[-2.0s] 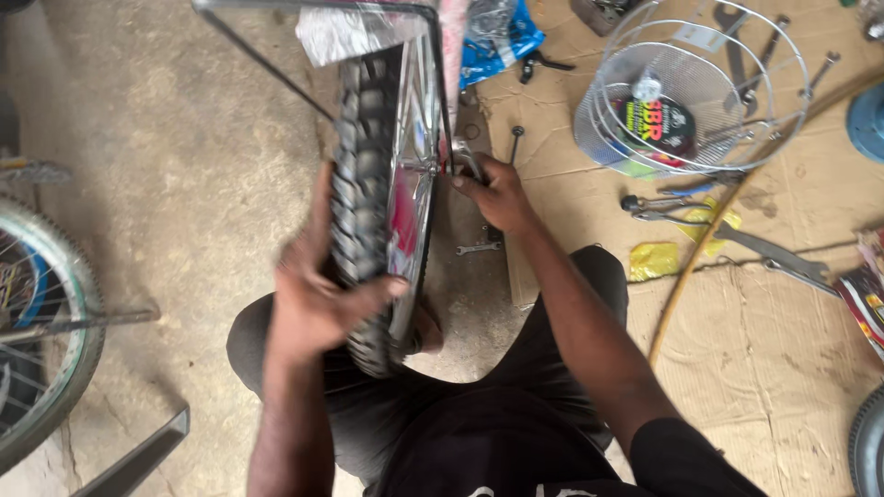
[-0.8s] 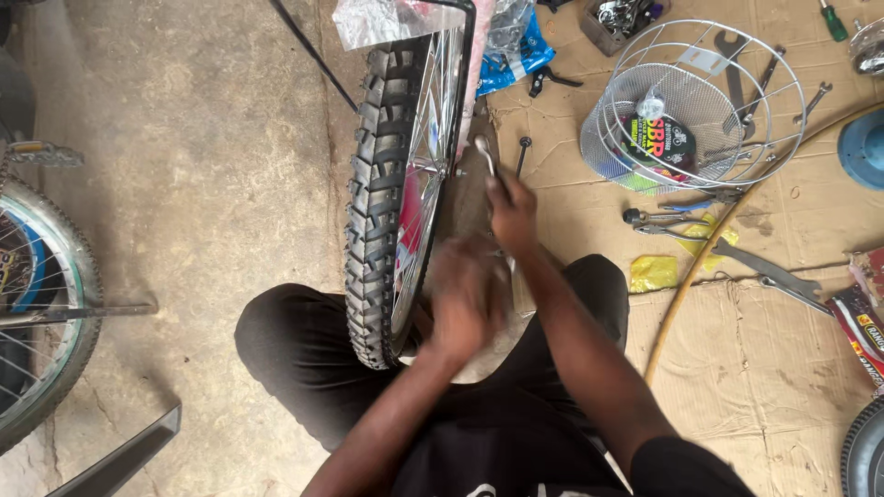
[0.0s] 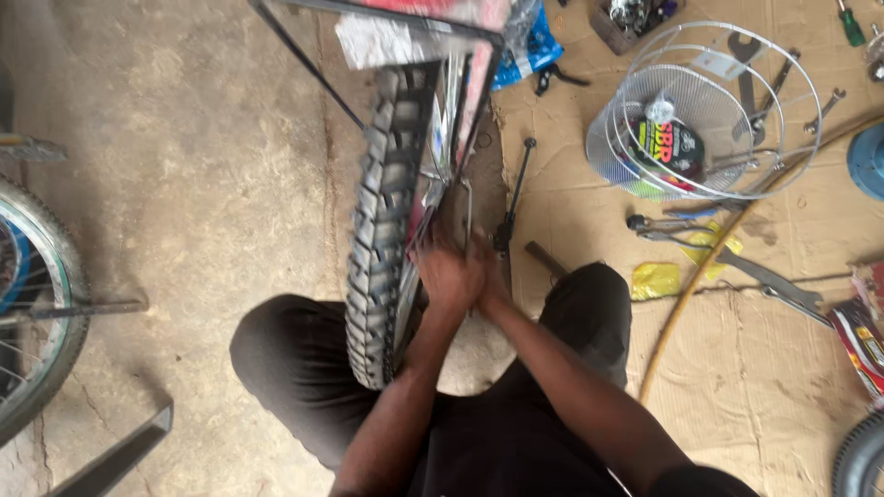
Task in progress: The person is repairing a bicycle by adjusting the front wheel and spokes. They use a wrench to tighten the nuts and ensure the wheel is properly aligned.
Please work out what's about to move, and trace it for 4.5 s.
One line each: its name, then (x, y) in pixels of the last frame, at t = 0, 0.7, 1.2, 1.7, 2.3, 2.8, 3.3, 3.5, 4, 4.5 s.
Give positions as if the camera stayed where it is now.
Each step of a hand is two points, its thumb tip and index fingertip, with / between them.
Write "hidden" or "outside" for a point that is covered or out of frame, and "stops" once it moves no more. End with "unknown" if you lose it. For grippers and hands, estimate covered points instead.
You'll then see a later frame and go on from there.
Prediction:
bicycle with knobby front wheel and red fender: (395, 214) (391, 226) (377, 225) (384, 214) (380, 216) (382, 217) (382, 221) (385, 224) stops
silver ring wrench: (470, 218) (464, 215) (458, 212) (480, 136) (459, 252) (461, 261) (473, 294) stops
left hand: (473, 228)/(432, 213) (472, 240)/(440, 210) (449, 233)/(439, 221) (455, 232)/(444, 218) (432, 228)/(443, 221) (431, 236)/(444, 218) (468, 235)/(452, 220) (467, 230)/(449, 213) (461, 225)/(442, 201) (462, 227)/(443, 201)
right hand: (446, 263)/(444, 237) (454, 201)/(458, 188) (493, 282)/(475, 268) (482, 154)/(471, 147) (474, 217)/(462, 214) (472, 220)/(466, 210) (477, 183)/(472, 198) (465, 177)/(462, 191) (457, 184)/(459, 181) (459, 185)/(460, 186)

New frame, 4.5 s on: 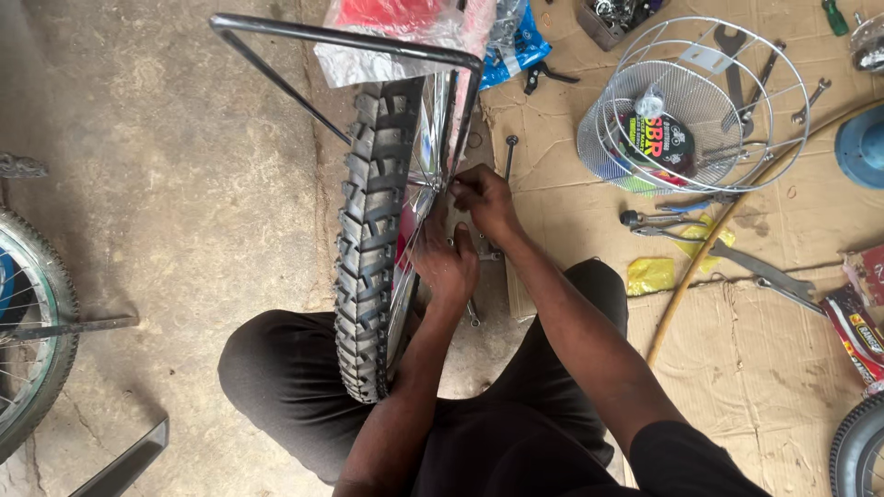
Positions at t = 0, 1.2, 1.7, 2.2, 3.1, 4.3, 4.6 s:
bicycle with knobby front wheel and red fender: (380, 228) (373, 215) (371, 215) (359, 222) (349, 217) (347, 227) (349, 228)
black U-shaped basket support: (348, 39) (348, 39) (337, 17) (293, 27) (281, 25) (277, 40) (278, 44)
left hand: (460, 225)/(440, 199) (459, 224)/(447, 207) (452, 215)/(431, 185) (453, 196)/(446, 178) stops
right hand: (456, 183)/(457, 184) (463, 179)/(460, 181) (465, 180)/(461, 180) (464, 184)/(462, 179) (461, 182)/(458, 175) (446, 180)/(440, 177) (446, 185)/(443, 178)

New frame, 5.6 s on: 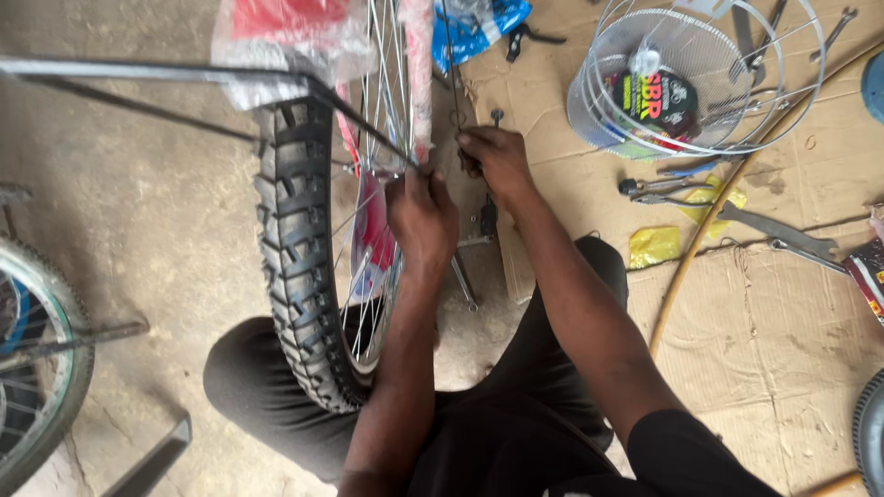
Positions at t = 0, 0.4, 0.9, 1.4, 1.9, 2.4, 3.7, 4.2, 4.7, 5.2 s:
bicycle with knobby front wheel and red fender: (318, 235) (303, 218) (304, 214) (300, 221) (309, 226) (323, 223) (327, 219) (330, 219) (323, 216) (322, 215)
black U-shaped basket support: (159, 72) (166, 87) (172, 86) (170, 79) (179, 65) (188, 48) (218, 30) (235, 34) (221, 24) (209, 34)
small axle nut: hidden hidden hidden hidden hidden (457, 191) (446, 174) (446, 165) hidden hidden
thin black fender stay rod: (452, 66) (442, 67) (451, 68) (449, 78) (445, 83) (440, 81) hidden hidden hidden hidden
left hand: (435, 176)/(429, 170) (444, 165)/(439, 167) (452, 162)/(445, 162) (437, 163)/(426, 155) stops
right hand: (463, 139)/(455, 138) (443, 145)/(439, 148) (439, 149)/(433, 146) (454, 161)/(445, 161) (442, 170)/(429, 167) (460, 197)/(456, 181) (442, 174)/(443, 166) (446, 163)/(453, 179) (449, 164)/(453, 131) (449, 167)/(439, 152)

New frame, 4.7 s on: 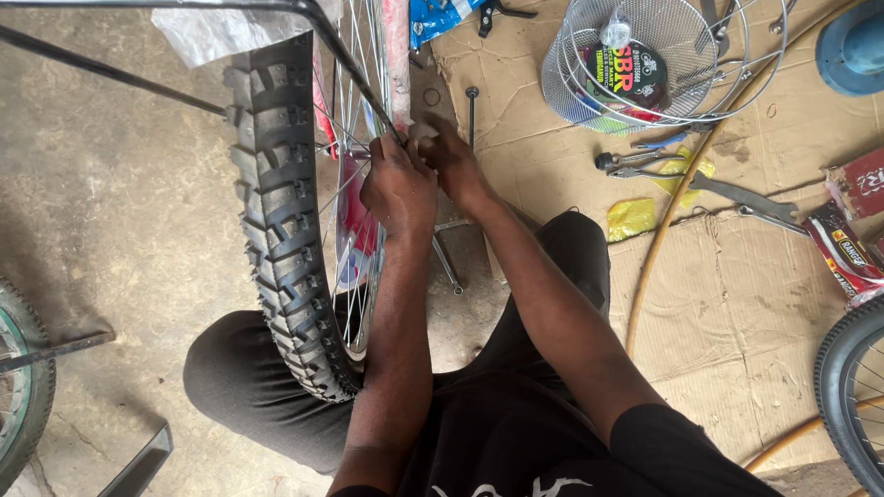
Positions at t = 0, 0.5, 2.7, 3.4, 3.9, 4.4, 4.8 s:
bicycle with knobby front wheel and red fender: (297, 207) (296, 206) (376, 224) (368, 233) (360, 240) (367, 214) (363, 219)
silver ring wrench: (443, 257) (443, 257) (443, 257) (443, 257) (443, 243) (438, 195) (436, 199)
black U-shaped basket support: (166, 3) (153, 14) (176, 89) stops
right hand: (424, 146)/(426, 112) (424, 149)/(412, 135) outside (467, 180)/(468, 172) (441, 251)/(442, 252) (442, 213)/(448, 186) (440, 218)/(437, 197)

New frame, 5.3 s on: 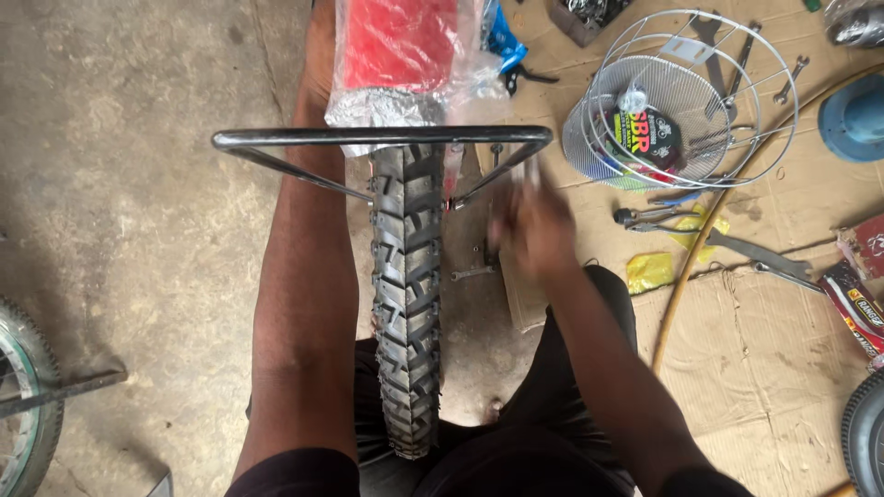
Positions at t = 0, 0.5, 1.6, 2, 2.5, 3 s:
bicycle with knobby front wheel and red fender: (407, 269) (387, 264) (391, 276) (397, 288) (381, 269) (415, 237)
silver ring wrench: (530, 186) (483, 124) (498, 270) (465, 258) (476, 141) (475, 187)
left hand: outside outside outside outside (359, 8)/outside (320, 222)/(330, 190)
right hand: (507, 209)/(488, 200) (494, 150)/(493, 123) (495, 212)/(468, 223) (467, 256)/(465, 231) (480, 161)/(479, 123) (472, 200)/(475, 171)

